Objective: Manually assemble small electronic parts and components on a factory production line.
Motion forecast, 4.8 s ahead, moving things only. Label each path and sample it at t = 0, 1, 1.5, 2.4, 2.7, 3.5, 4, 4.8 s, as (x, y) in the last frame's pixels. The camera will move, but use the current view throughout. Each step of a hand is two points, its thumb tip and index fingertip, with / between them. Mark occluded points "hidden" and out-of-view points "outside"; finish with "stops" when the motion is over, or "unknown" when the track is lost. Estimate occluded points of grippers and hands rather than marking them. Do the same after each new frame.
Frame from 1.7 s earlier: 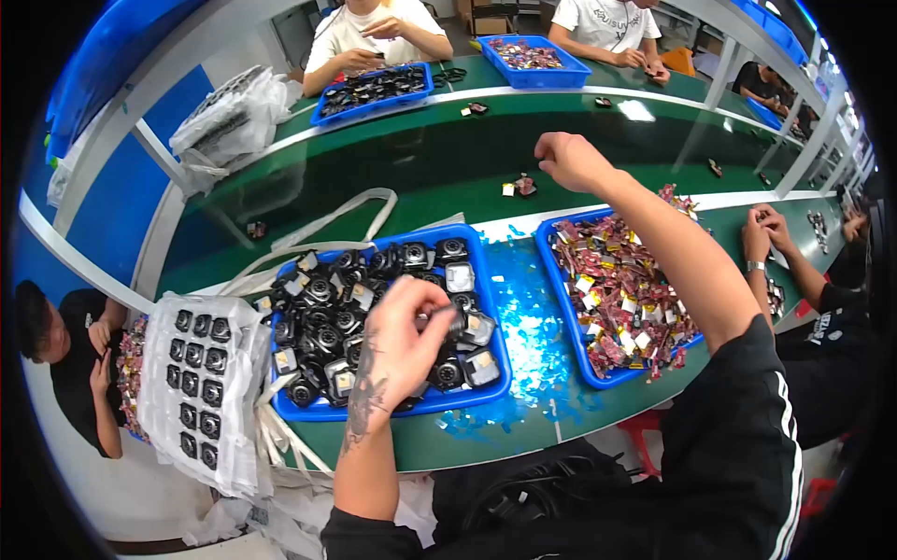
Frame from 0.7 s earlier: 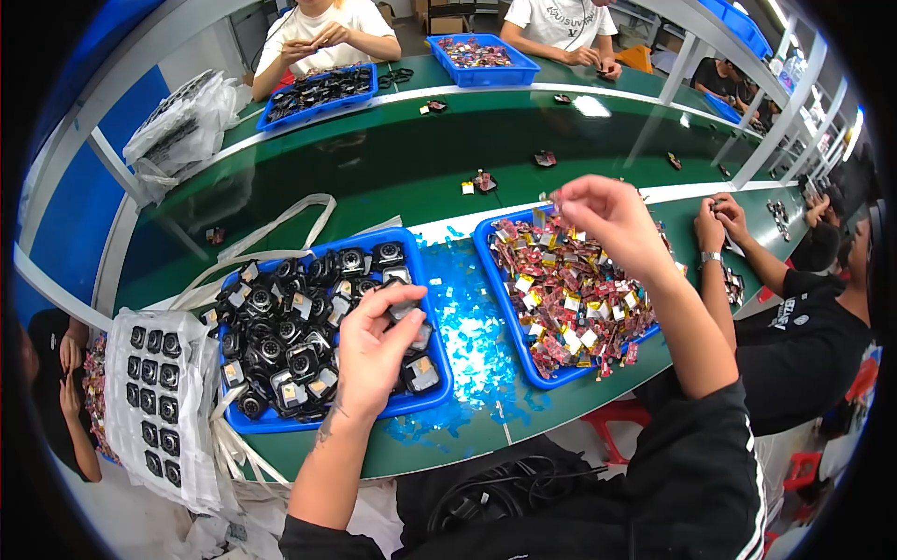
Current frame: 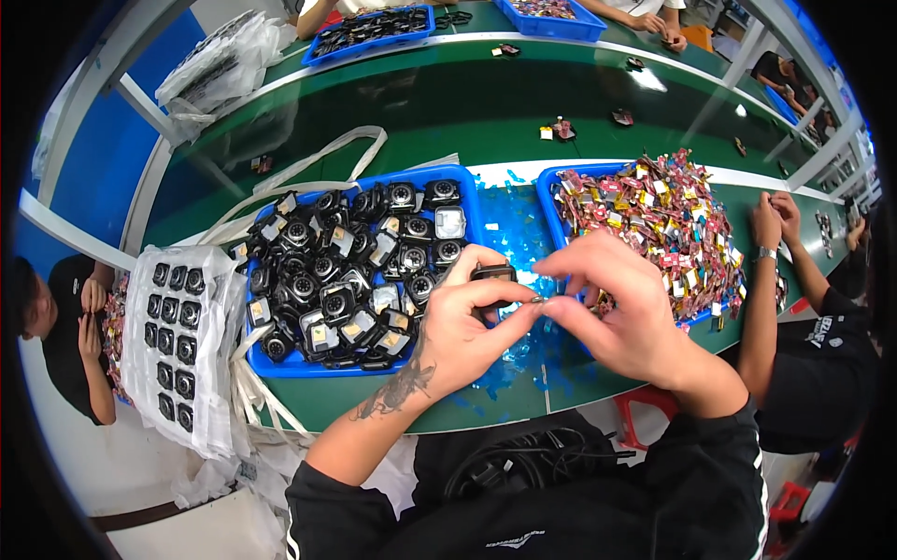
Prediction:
black smartwatch case: (492, 277) (482, 277) (496, 285) (487, 282) (487, 273) (524, 262) (532, 269) (527, 274)
left hand: (535, 313)/(532, 295) (526, 305)/(522, 291) (534, 319)/(529, 313) (533, 321)/(532, 303) (527, 302)/(526, 288) (521, 298)/(521, 240) (522, 303)/(527, 247) (527, 305)/(538, 273)
right hand: (561, 282)/(559, 265) (554, 277)/(545, 281) (563, 297)/(555, 296) (574, 270)/(573, 267) (545, 293)/(538, 275) (539, 282)/(540, 269) (538, 284)/(562, 282) (570, 308)/(574, 294)

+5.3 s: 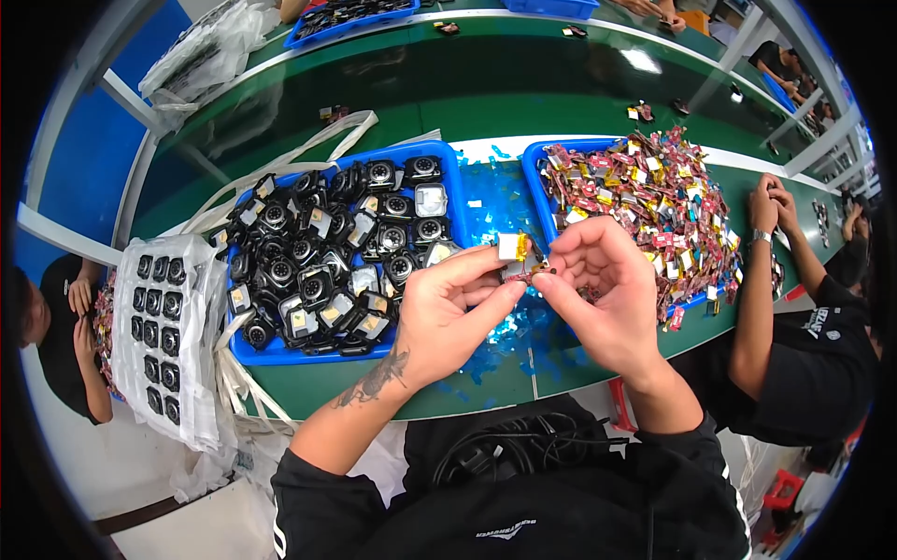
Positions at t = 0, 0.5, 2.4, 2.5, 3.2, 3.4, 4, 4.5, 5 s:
black smartwatch case: (521, 259) (519, 259) (567, 99) stops
red circuit board with battery: (530, 272) (522, 266) (559, 95) stops
black smartwatch case: hidden hidden (458, 239) (459, 237) (478, 245) (505, 264) (477, 247) (495, 240) (510, 245)
red circuit board with battery: hidden hidden (692, 204) (692, 205) (628, 267) (552, 291) (523, 262) (540, 281) (521, 289)
left hand: (519, 287)/(526, 248) (517, 286)/(506, 218) (455, 231)/(461, 204) (457, 234)/(459, 204) (523, 292)/(523, 265) (546, 316)/(541, 294) (519, 278)/(521, 266) (495, 266)/(501, 206) (509, 279)/(516, 221)
right hand: (539, 281)/(556, 249) (534, 271)/(554, 226) (700, 213)/(699, 198) (699, 213)/(699, 199) (629, 246)/(645, 239) (554, 284)/(567, 276) (558, 278)/(558, 259) (555, 270)/(555, 255) (524, 265)/(523, 254)

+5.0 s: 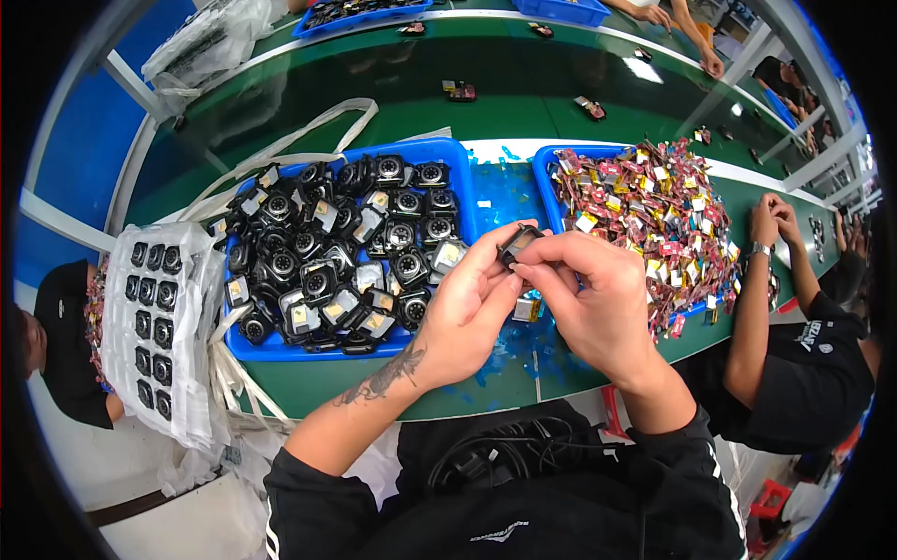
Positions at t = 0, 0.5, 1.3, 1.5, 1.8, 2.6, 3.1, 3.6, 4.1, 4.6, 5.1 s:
black smartwatch case: (520, 246) (528, 255) (531, 230) (544, 240) (538, 251) (539, 271) (542, 261) (495, 250) (495, 109) (552, 101) (552, 101)
red circuit board with battery: (530, 291) (533, 297) (543, 274) (552, 279) (561, 287) (549, 276) (546, 274) (480, 256) (484, 106) (544, 95) (544, 95)
black smartwatch case: hidden hidden hidden hidden hidden hidden hidden hidden hidden (408, 257) (477, 267)
left hand: (518, 280)/(525, 222) (521, 288)/(531, 233) (506, 266)/(521, 226) (511, 275)/(530, 239) (515, 292)/(524, 266) (527, 289)/(543, 243) (525, 283)/(529, 229) (510, 263)/(496, 208) (528, 328)/(566, 310) (520, 358)/(554, 352) (464, 233)/(494, 247)
right hand: (534, 266)/(534, 255) (535, 268)/(541, 262) (548, 281)/(546, 263) (551, 279)/(547, 271) (558, 276)/(557, 272) (548, 280)/(570, 247) (539, 278)/(562, 238) (524, 265)/(524, 219) (494, 116)/(505, 102) (416, 275)/(413, 244) (587, 277)/(590, 240)

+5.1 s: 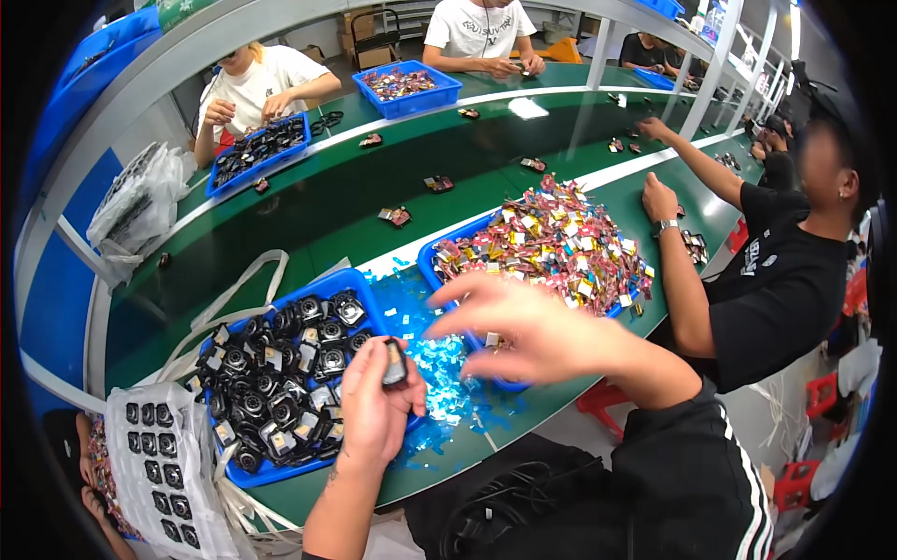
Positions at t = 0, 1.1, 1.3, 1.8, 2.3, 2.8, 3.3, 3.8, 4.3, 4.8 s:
black smartwatch case: (394, 364) (432, 350) (420, 349) (411, 348) (419, 352) (412, 343) (419, 337) (423, 340) (412, 339) (424, 351)
red circuit board with battery: hidden (477, 377) (458, 362) (446, 376) (450, 369) (427, 359) (435, 365) (438, 361) stops
left hand: (375, 341)/(402, 344) (470, 375)/(461, 358) (459, 376)/(454, 365) (447, 365)/(448, 367) (441, 366)/(453, 356) (414, 362)/(396, 308) (427, 360)/(420, 316) (426, 363)/(411, 314) (424, 363)/(429, 337) (441, 375)/(443, 359)
right hand: (475, 341)/(460, 315) (471, 349)/(474, 339) (458, 352)/(461, 342) (463, 350)/(459, 350) (460, 353)/(452, 342) (437, 351)/(434, 339) (432, 348)/(429, 341) (433, 345)/(442, 328) (457, 356)/(455, 345) (459, 359)/(458, 345)

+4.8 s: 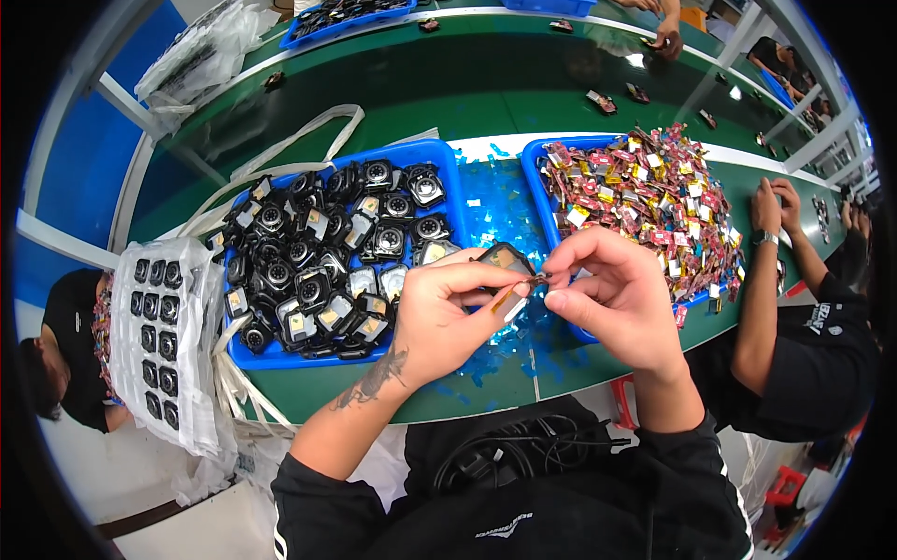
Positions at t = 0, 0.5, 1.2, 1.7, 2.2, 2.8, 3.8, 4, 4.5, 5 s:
black smartwatch case: (506, 263) (521, 262) (499, 108) (520, 106) stops
red circuit board with battery: (530, 283) (525, 272) (493, 110) (516, 98) stops
black smartwatch case: (425, 185) (425, 185) (425, 185) (425, 185) (451, 215) (480, 251) (501, 267) (494, 259) (496, 261) (515, 274)
red circuit board with battery: hidden hidden hidden hidden hidden (680, 181) (545, 293) (536, 285) (524, 291) (550, 307)
left hand: (519, 298)/(526, 280) (520, 291)/(533, 238) (527, 287)/(524, 245) (535, 323)/(537, 310) (396, 219)/(447, 220) (481, 247)/(498, 238) (534, 313)/(533, 294) (527, 302)/(527, 285) (523, 291)/(530, 285) (539, 313)/(545, 303)
right hand: (551, 288)/(555, 271) (541, 274)/(560, 250) (512, 112)/(512, 87) (431, 170)/(429, 144) (449, 243)/(444, 211) (682, 190)/(687, 182) (552, 293)/(562, 284) (547, 285)/(554, 278) (554, 277)/(541, 253) (555, 302)/(545, 281)

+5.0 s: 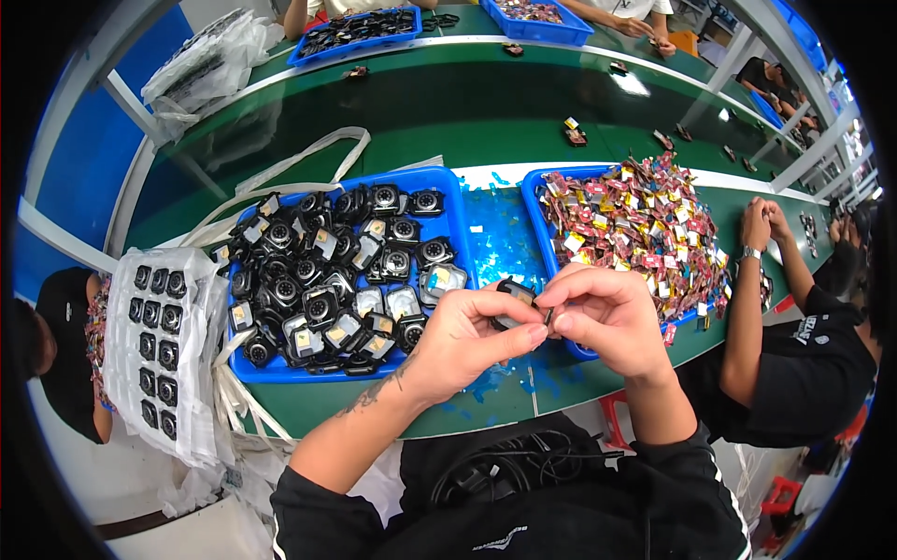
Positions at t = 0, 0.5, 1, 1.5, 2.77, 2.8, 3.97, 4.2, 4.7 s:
black smartwatch case: (516, 295) (510, 273) (522, 273) (531, 285) (528, 302) (531, 299) (510, 142) (516, 140) (531, 136)
red circuit board with battery: (549, 325) (518, 323) (530, 315) (531, 319) (546, 320) (542, 316) (504, 138) (511, 136) (528, 130)
black smartwatch case: (426, 203) (426, 203) (426, 203) (426, 203) (426, 203) (426, 203) (426, 203) (426, 203) (442, 226)
left hand: (540, 331)/(545, 322) (503, 292)/(500, 236) (516, 308)/(518, 256) (514, 312)/(526, 262) (532, 326)/(534, 312) (531, 324)/(534, 306) (525, 334)/(568, 306) (528, 343)/(573, 314) (465, 298)/(415, 247)
right hand: (554, 320)/(545, 302) (538, 299)/(538, 279) (531, 290)/(534, 284) (536, 292)/(571, 279) (555, 325)/(561, 305) (553, 321)/(561, 301) (506, 149)/(517, 124) (488, 133)/(492, 119) (425, 218)/(424, 204)

